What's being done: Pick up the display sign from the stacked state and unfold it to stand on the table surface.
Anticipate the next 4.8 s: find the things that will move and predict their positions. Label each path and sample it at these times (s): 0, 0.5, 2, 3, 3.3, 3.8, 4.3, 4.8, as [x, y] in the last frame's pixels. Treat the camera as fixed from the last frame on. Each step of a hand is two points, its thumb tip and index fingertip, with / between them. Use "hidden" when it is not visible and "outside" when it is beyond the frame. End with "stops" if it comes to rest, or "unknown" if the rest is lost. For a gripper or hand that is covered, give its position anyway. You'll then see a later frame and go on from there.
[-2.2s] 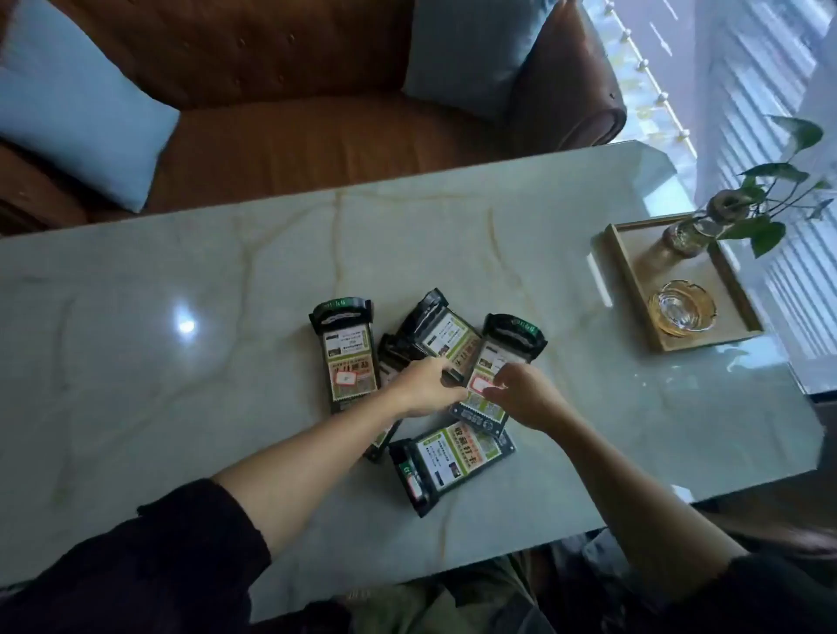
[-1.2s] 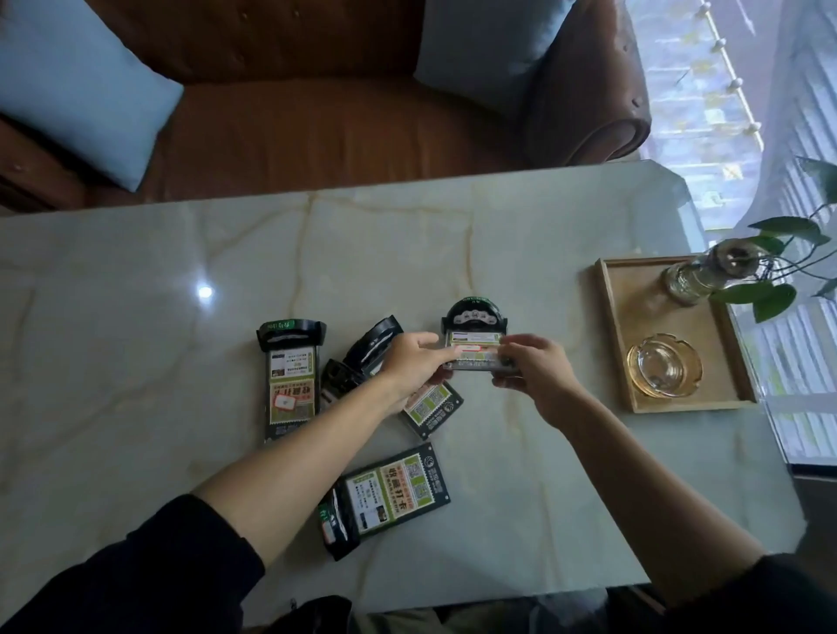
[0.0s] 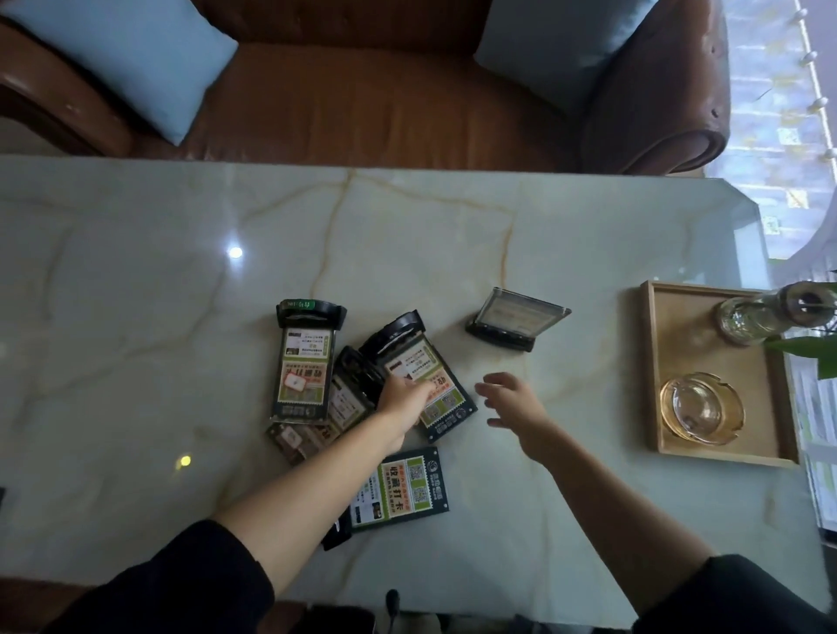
acrylic display sign with black base: [421, 374] [417, 378] [416, 310] stops
acrylic display sign with black base: [390, 493] [390, 493] [390, 493] [408, 474] [451, 420] [475, 389] stops
left hand: [432, 387]/[429, 391] [424, 411]/[412, 418] [398, 420]/[391, 402] [411, 446]/[417, 438] [442, 395]/[442, 384] [468, 383]/[457, 375] [359, 357]/[360, 365] [286, 379]/[280, 381]
right hand: [480, 390]/[481, 386] [446, 400]/[455, 396] [422, 353]/[435, 356] [450, 478]/[453, 472] [493, 410]/[494, 403] [511, 393]/[512, 382] [431, 436]/[436, 443] [292, 389]/[295, 403]

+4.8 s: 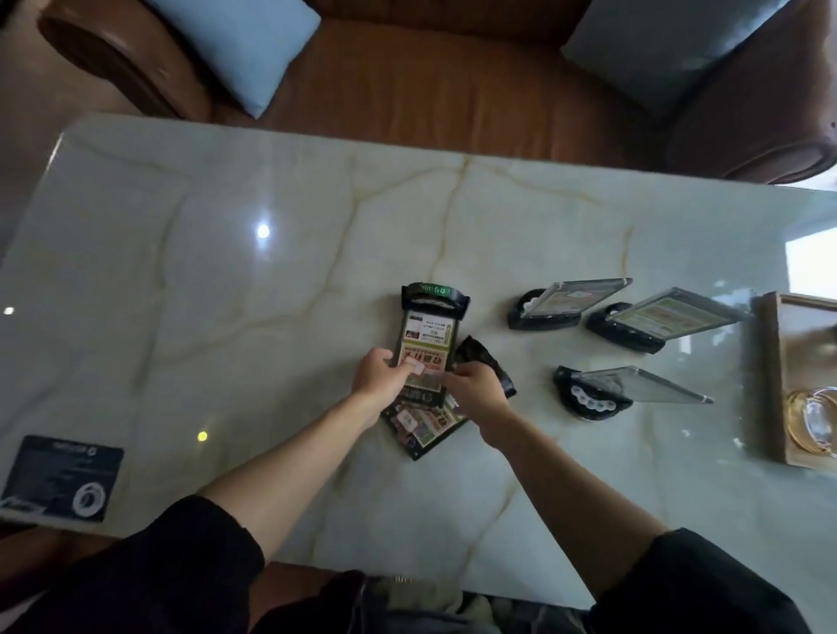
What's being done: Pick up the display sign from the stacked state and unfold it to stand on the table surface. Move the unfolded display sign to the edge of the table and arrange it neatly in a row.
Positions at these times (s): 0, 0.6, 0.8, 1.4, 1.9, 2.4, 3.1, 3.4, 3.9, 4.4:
acrylic display sign with black base: [660, 320] [660, 320] [660, 320] [660, 320] [660, 320] [660, 320] [660, 320] [660, 320] [660, 320] [676, 340]
acrylic display sign with black base: [426, 342] [426, 307] [432, 278] [442, 262] stops
acrylic display sign with black base: [442, 408] [442, 408] [442, 408] [442, 408] [451, 396] [471, 397] [497, 360] [487, 357] stops
left hand: [419, 363]/[407, 364] [402, 315]/[392, 312] [406, 272]/[402, 279] [415, 296]/[412, 287] [433, 385]/[430, 378] [451, 382]/[451, 377] [471, 326]/[474, 348] [532, 280]/[522, 295] [683, 400]/[665, 364] [719, 390]/[676, 394]
right hand: [435, 372]/[441, 387] [448, 339]/[449, 336] [464, 294]/[453, 296] [469, 306]/[475, 291] [474, 428]/[485, 422] [495, 419]/[497, 416] [540, 387]/[521, 372] [585, 368]/[572, 369] [738, 324]/[738, 291] [766, 348]/[739, 298]

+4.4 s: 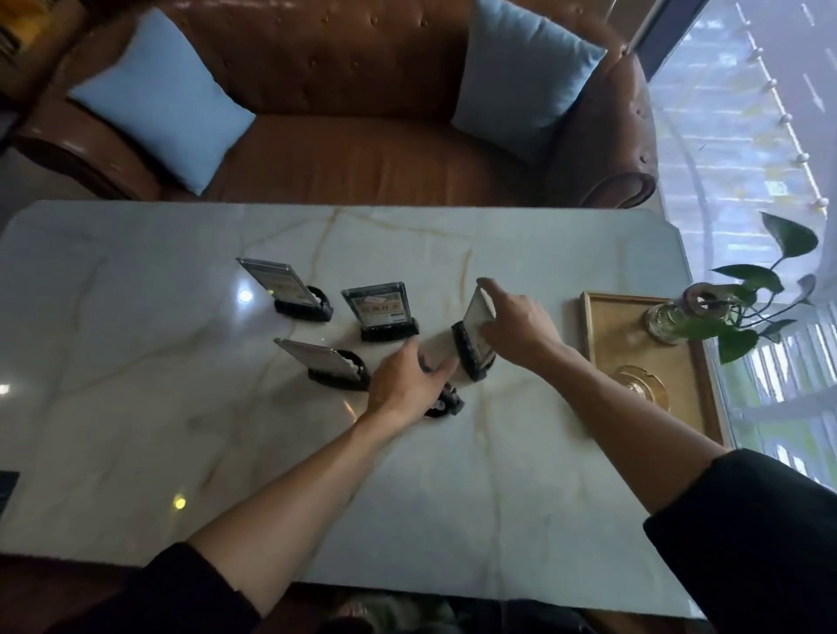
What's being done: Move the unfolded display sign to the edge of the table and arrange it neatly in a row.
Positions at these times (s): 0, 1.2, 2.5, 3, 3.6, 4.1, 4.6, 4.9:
acrylic display sign with black base: [477, 333] [505, 390] [593, 228] [641, 203] [645, 219] [652, 217] [671, 210] [671, 210]
acrylic display sign with black base: [441, 390] [434, 375] [509, 247] [547, 213] [580, 209] [585, 206] [611, 198] [611, 198]
left hand: [456, 359]/[429, 367] [424, 364]/[439, 357] [538, 196]/[545, 193] [575, 165]/[582, 163] [614, 165]/[623, 161] [604, 169]/[605, 153] [492, 178]/[486, 166] [387, 248]/[378, 231]
right hand: [497, 323]/[481, 288] [508, 358]/[502, 354] [637, 177]/[636, 188] [694, 150]/[679, 153] [699, 171]/[687, 170] [702, 169]/[695, 152] [555, 175]/[550, 148] [426, 259]/[424, 226]

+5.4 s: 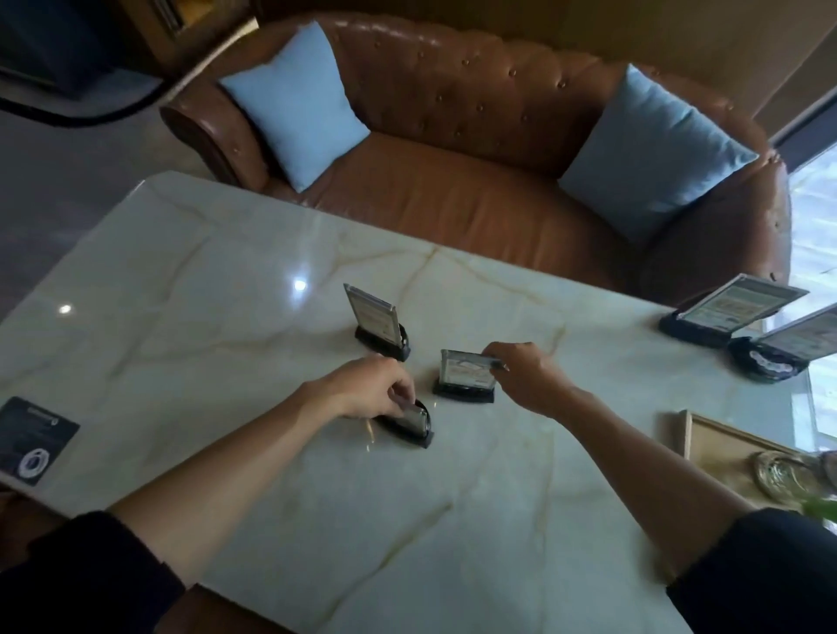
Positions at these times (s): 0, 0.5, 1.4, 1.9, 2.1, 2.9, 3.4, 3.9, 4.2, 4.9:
acrylic display sign with black base: [467, 375] [547, 327] [630, 286] [632, 287] [641, 285] stops
acrylic display sign with black base: [377, 323] [377, 323] [377, 323] [377, 323] [377, 323] [372, 327] [420, 290] [478, 242] [486, 246] [489, 247]
acrylic display sign with black base: [407, 416] [471, 349] [569, 274] [571, 267] stops
left hand: [402, 412]/[410, 403] [495, 316]/[501, 316] [593, 247]/[598, 247] [564, 249]/[562, 229] [515, 250]/[508, 231] [371, 294]/[360, 295] [433, 254]/[427, 255] [464, 217]/[467, 213] [477, 223]/[483, 219] [604, 212]/[604, 196]
right hand: [500, 365]/[482, 358] [597, 302]/[580, 299] [683, 268]/[668, 265] [665, 276]/[667, 264] [622, 252]/[630, 230] [406, 329]/[388, 326] [444, 263]/[436, 256] [504, 215]/[504, 219] [522, 224]/[517, 225] [687, 221]/[679, 215]

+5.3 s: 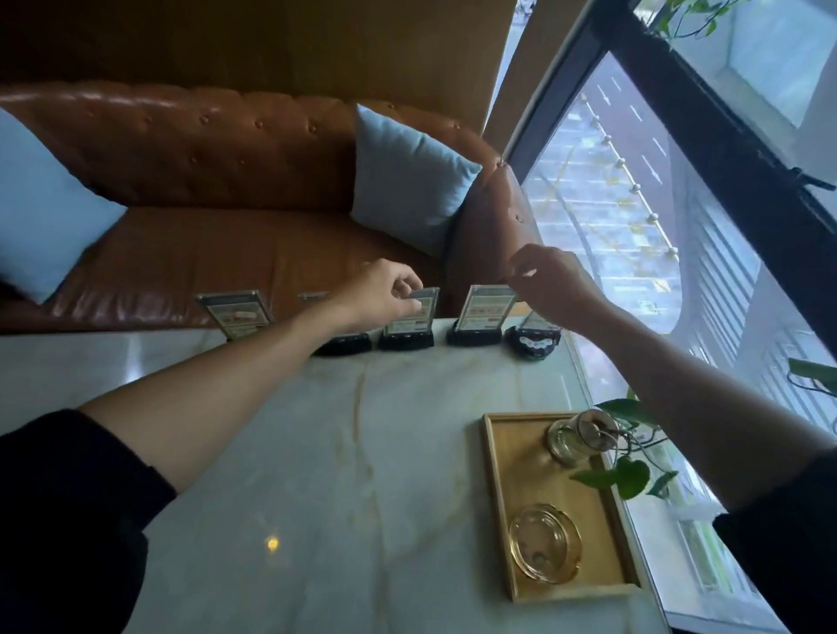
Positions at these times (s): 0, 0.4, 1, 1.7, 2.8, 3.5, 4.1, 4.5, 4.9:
acrylic display sign with black base: [536, 333] [536, 333] [536, 333] [536, 333] [543, 311] [544, 307] [549, 293] stops
acrylic display sign with black base: [481, 315] [481, 315] [477, 330] [489, 321] [497, 308] [497, 306] [484, 309] stops
left hand: [424, 308]/[421, 294] [441, 323]/[437, 315] [498, 346]/[482, 324] [482, 305]/[491, 300] [501, 289]/[508, 283] [498, 288]/[507, 282] [465, 280]/[462, 263] [412, 296]/[416, 296] [431, 295]/[408, 308]
right hand: [521, 280]/[517, 271] [514, 300]/[503, 282] [481, 306]/[479, 293] [516, 290]/[505, 292] [577, 288]/[562, 284] [575, 287]/[565, 288] [542, 271]/[545, 248] [450, 272]/[436, 265] [448, 262]/[428, 259]

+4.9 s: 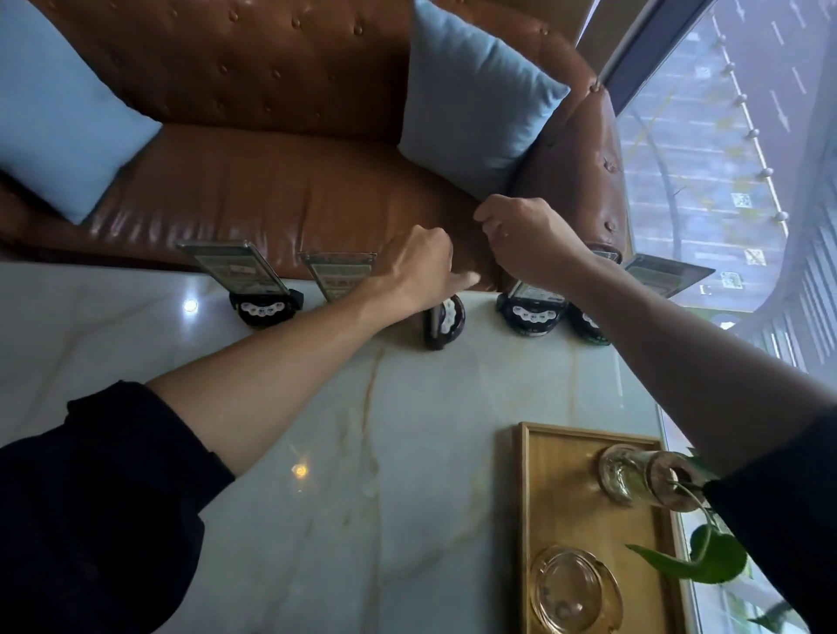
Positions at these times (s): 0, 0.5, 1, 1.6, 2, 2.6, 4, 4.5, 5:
acrylic display sign with black base: [443, 314] [445, 295] [471, 282] [451, 285] stops
acrylic display sign with black base: [246, 281] [246, 281] [246, 281] [246, 281] [246, 281] [246, 281] [246, 281] [235, 301] [241, 275]
acrylic display sign with black base: [340, 277] [340, 277] [340, 277] [340, 277] [350, 314] [345, 290] [354, 278] stops
left hand: [472, 271]/[438, 285] [431, 268]/[441, 253] [453, 254]/[463, 248] [399, 272]/[391, 239] [385, 266]/[349, 293] [343, 263]/[343, 242] [271, 227]/[259, 210] [232, 247]/[214, 264] [199, 249]/[194, 220]
right hand: [500, 229]/[474, 220] [480, 258]/[473, 260] [502, 253]/[496, 250] [463, 232]/[465, 225] [408, 230]/[385, 239] [375, 248]/[382, 250] [395, 246]/[405, 224] [272, 228]/[263, 225] [218, 262]/[229, 262]

